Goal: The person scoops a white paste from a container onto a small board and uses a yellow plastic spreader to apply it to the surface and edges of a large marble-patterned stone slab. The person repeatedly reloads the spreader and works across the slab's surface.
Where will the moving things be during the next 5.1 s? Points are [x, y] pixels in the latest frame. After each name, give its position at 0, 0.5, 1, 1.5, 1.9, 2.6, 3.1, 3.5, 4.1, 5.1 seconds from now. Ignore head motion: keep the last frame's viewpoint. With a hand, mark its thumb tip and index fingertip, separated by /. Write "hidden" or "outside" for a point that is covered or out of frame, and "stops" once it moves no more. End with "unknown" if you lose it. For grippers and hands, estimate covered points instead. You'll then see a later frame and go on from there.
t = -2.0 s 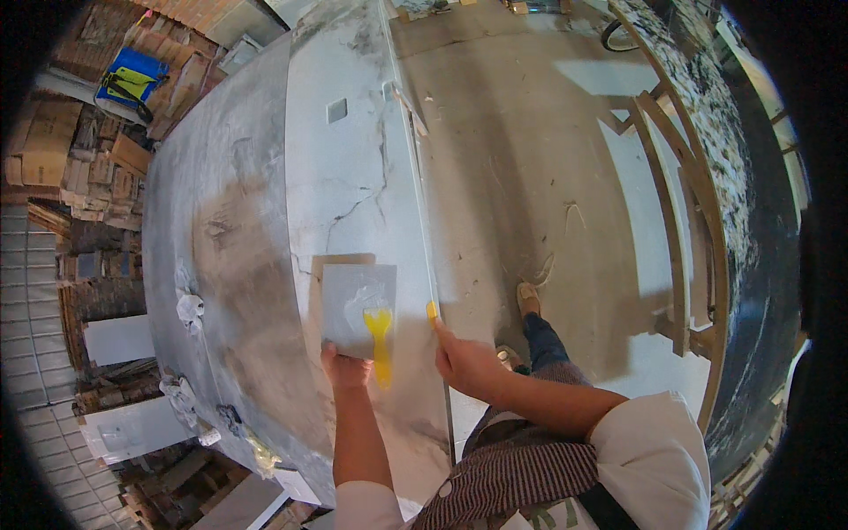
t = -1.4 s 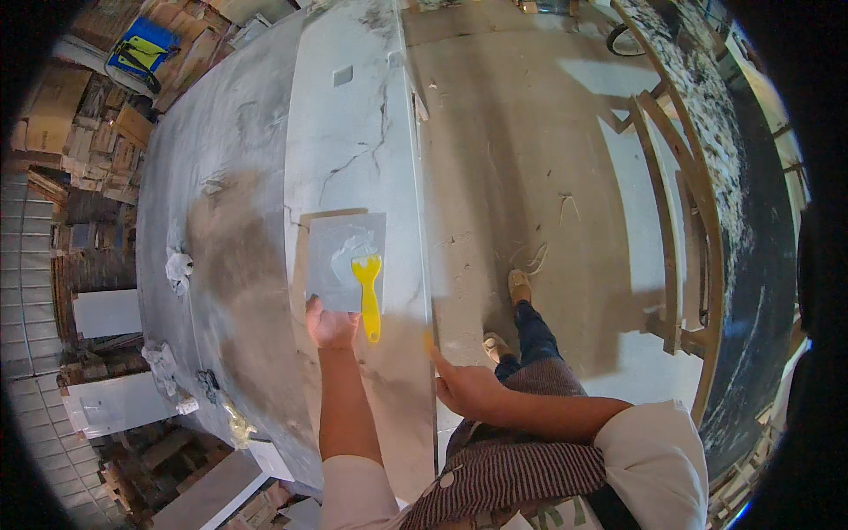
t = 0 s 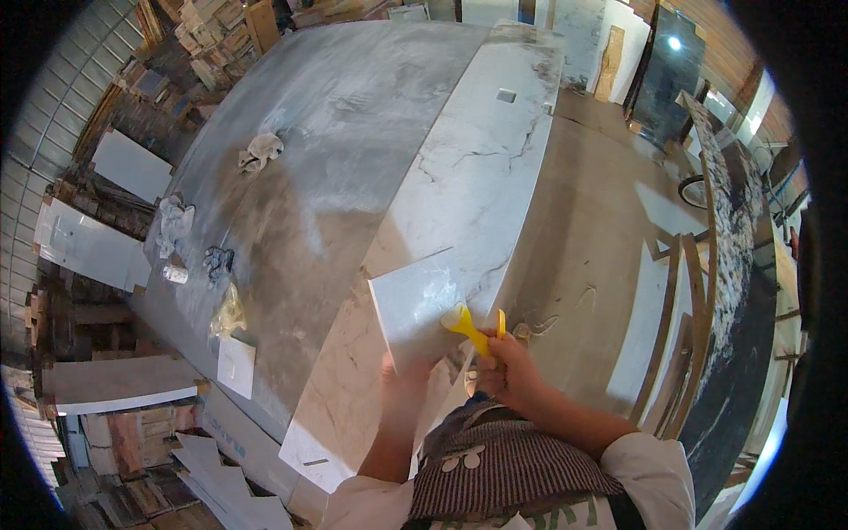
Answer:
small square grey mixing board: [417, 307] [434, 329] [434, 307] [442, 322] [435, 322] [434, 331] [360, 373] [350, 389] [348, 382] [359, 355]
wide yellow plastic spreader: [473, 334] [495, 327] [477, 344] [468, 313] [474, 331] [459, 356] [520, 295] [505, 272] [475, 355] [440, 440]
narrow orange-yellow scraper: [501, 325] [516, 303] [503, 322] [486, 322] [479, 344] [465, 369] [532, 307] [512, 288] [482, 371] [448, 454]
left hand: [423, 362]/[413, 336] [402, 373]/[399, 343] [415, 361]/[406, 340] [424, 369]/[422, 344] [419, 371]/[415, 343] [420, 375]/[420, 353] [328, 394]/[337, 366] [322, 397]/[336, 371] [318, 391]/[331, 368] [321, 372]/[340, 345]
right hand: [493, 341]/[482, 334] [516, 323]/[506, 323] [499, 343]/[487, 339] [488, 341]/[479, 318] [488, 361]/[479, 333] [478, 377]/[470, 358] [521, 317]/[517, 301] [500, 298]/[504, 284] [477, 383]/[482, 359] [442, 458]/[445, 441]

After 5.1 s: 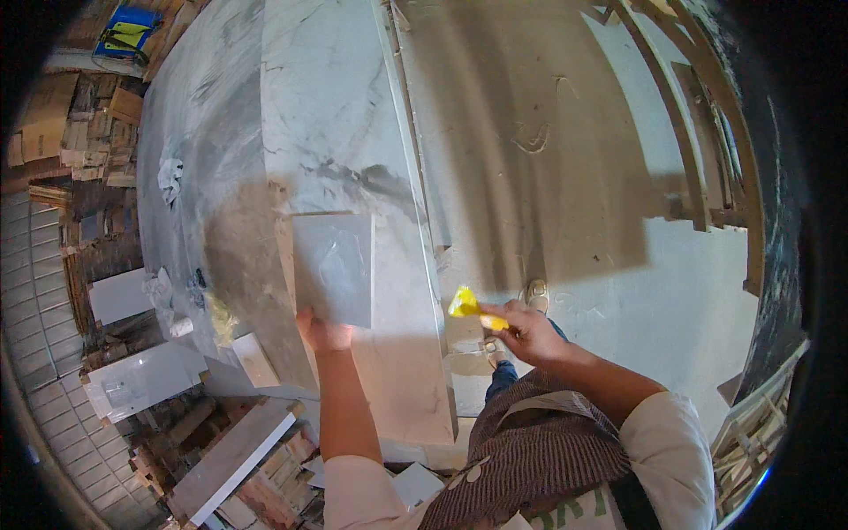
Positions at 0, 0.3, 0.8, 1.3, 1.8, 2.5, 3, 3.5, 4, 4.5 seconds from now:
small square grey mixing board: [333, 269] [337, 263] [353, 280] [361, 271] [360, 272] [362, 276] [358, 285] [359, 286] [350, 276] [349, 261]
wide yellow plastic spreader: [474, 309] [448, 313] [494, 326] [420, 308] [381, 297] [382, 306] [379, 315] [380, 318] [367, 300] [366, 288]
narrow orange-yellow scraper: [494, 322] [469, 324] [516, 347] [458, 298] [427, 204] [397, 63] [392, 68] [394, 78] [415, 183] [437, 307]
left hand: [303, 311]/[311, 273] [308, 310]/[317, 270] [324, 324]/[333, 289] [339, 312]/[350, 279] [330, 315]/[345, 290] [332, 317]/[343, 292] [331, 331]/[339, 291] [341, 323]/[342, 296] [322, 315]/[335, 283] [321, 305]/[338, 275]
right hand: [493, 331]/[478, 306] [475, 337]/[459, 313] [507, 358]/[499, 331] [439, 320]/[431, 315] [431, 241]/[433, 228] [408, 77]/[404, 66] [400, 80]/[400, 74] [404, 97]/[401, 91] [426, 213]/[419, 194] [448, 341]/[444, 314]

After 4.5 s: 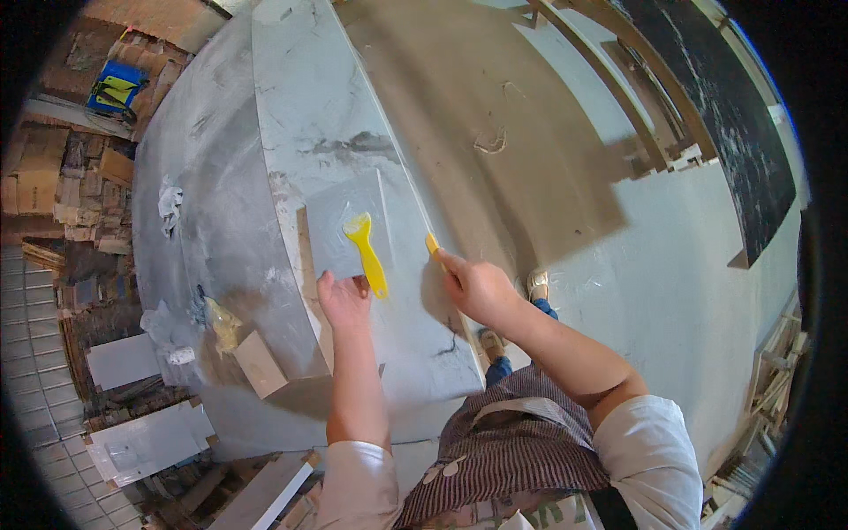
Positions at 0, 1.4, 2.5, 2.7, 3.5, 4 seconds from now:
small square grey mixing board: [347, 228] [406, 346] [431, 370] [413, 362] [372, 319] [369, 326]
wide yellow plastic spreader: [366, 252] [443, 370] [450, 422] [429, 423] [481, 340] [491, 357]
narrow orange-yellow scraper: [433, 246] [484, 400] [464, 446] [443, 443] [502, 358] [512, 370]
left hand: [324, 270]/[338, 247] [410, 407]/[400, 371] [428, 427]/[412, 401] [404, 417]/[392, 390] [335, 354]/[356, 319] [332, 357]/[356, 319]
right hand: [452, 277]/[441, 255] [468, 436]/[482, 409] [479, 454]/[468, 421] [455, 456]/[447, 426] [491, 369]/[493, 353] [501, 382]/[506, 374]

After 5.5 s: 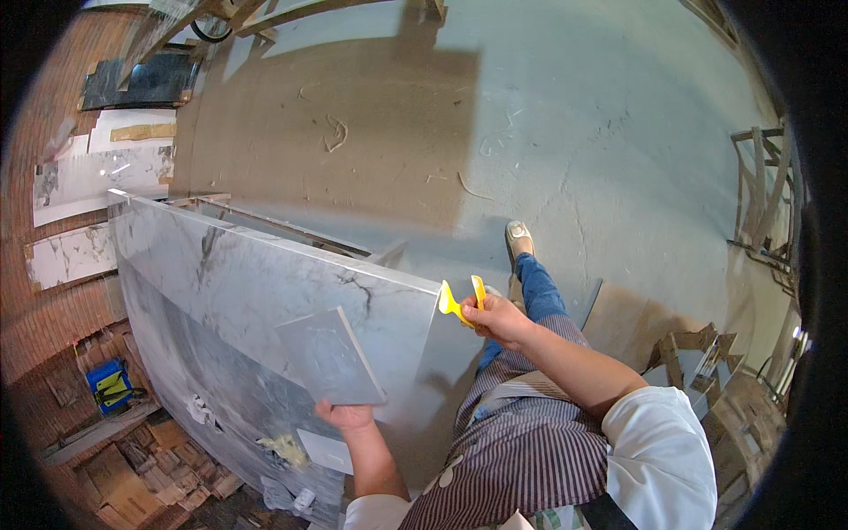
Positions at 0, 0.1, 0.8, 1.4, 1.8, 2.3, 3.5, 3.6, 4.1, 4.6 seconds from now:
small square grey mixing board: [333, 358] [332, 357] [333, 350] [332, 341] [332, 338] [338, 323] [355, 332] [355, 333] [343, 344] [339, 362]
wide yellow plastic spreader: [454, 307] [455, 307] [481, 324] [442, 303] [440, 333] [422, 366] [381, 367] [381, 368] [370, 378] [364, 399]
narrow orange-yellow scraper: [478, 291] [479, 292] [516, 321] [479, 305] [474, 332] [470, 364] [387, 268] [409, 274] [465, 287] [465, 285]
left hand: [322, 402]/[322, 359] [323, 402]/[322, 359] [323, 396]/[321, 355] [323, 392]/[320, 354] [323, 391]/[322, 351] [337, 378]/[338, 342] [342, 382]/[341, 351] [342, 384]/[341, 351] [335, 392]/[338, 355] [326, 403]/[328, 370]
right hand: [462, 306]/[460, 312] [463, 308]/[461, 314] [494, 332]/[477, 334] [453, 310]/[449, 311] [448, 338]/[451, 340] [440, 380]/[441, 355] [417, 273]/[401, 265] [436, 277]/[418, 269] [500, 288]/[479, 280] [474, 282]/[475, 277]

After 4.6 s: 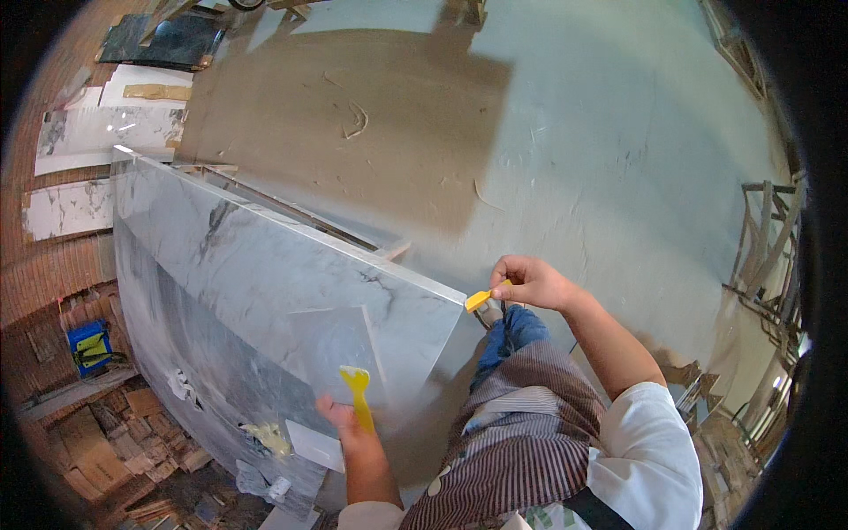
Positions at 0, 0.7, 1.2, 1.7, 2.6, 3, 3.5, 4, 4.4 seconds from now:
small square grey mixing board: [338, 356] [328, 365] [313, 321] [311, 311] [299, 332] [297, 352] [301, 356] [288, 357] [294, 347]
wide yellow plastic spreader: [359, 396] [346, 401] [325, 364] [317, 352] [306, 371] [308, 388] [312, 394] [300, 394] [303, 382]
narrow orange-yellow scraper: [482, 297] [486, 275] [480, 306] [439, 345] [488, 304] [461, 295] [457, 293] [445, 292] [486, 293]
left hand: [320, 397]/[326, 363] [310, 402]/[320, 371] [294, 365]/[301, 332] [287, 353]/[302, 321] [277, 364]/[295, 333] [279, 380]/[303, 352] [283, 385]/[308, 358] [273, 381]/[290, 353] [274, 370]/[291, 344]
right hand: [492, 295]/[493, 290] [501, 284]/[493, 276] [490, 342]/[491, 310] [440, 370]/[454, 335] [506, 322]/[496, 307] [473, 285]/[472, 282] [466, 288]/[468, 281] [453, 285]/[454, 279] [492, 304]/[485, 308]

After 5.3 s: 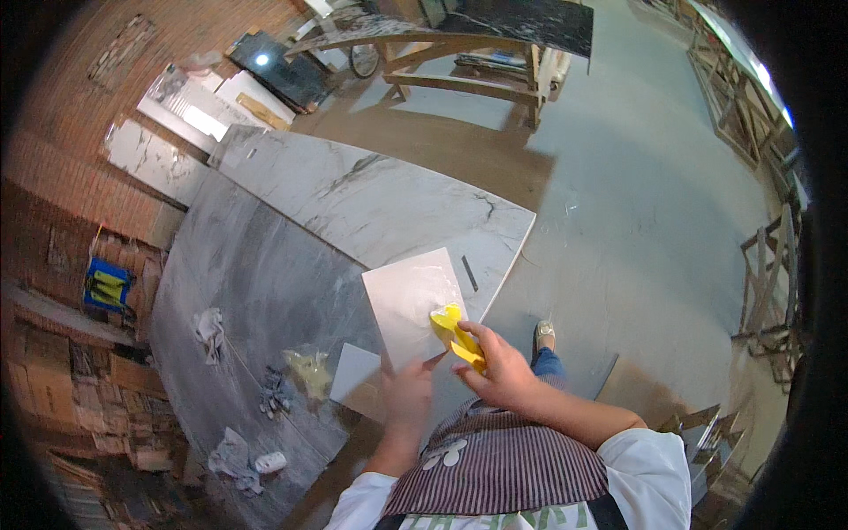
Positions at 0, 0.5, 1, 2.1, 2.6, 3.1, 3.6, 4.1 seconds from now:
small square grey mixing board: [416, 307] [424, 323] [434, 330] [441, 352] [436, 377] [422, 382] [418, 382] [409, 383]
wide yellow plastic spreader: [456, 333] [450, 360] [446, 349] [466, 343] [528, 307] [507, 290] [499, 322] [492, 321]
narrow orange-yellow scraper: [466, 354] [475, 398] [476, 380] [488, 373] [558, 303] [528, 290] [519, 319] [512, 320]
left hand: [420, 361]/[411, 336] [416, 379]/[404, 346] [426, 384]/[414, 355] [422, 402]/[415, 367] [408, 413]/[412, 389] [393, 418]/[399, 390] [388, 418]/[395, 390] [376, 420]/[381, 392]
right hand: [461, 371]/[467, 330] [479, 401]/[463, 368] [474, 385]/[461, 356] [491, 378]/[479, 350] [536, 315]/[534, 316] [512, 298]/[509, 305] [504, 331]/[503, 336] [499, 332]/[497, 336]

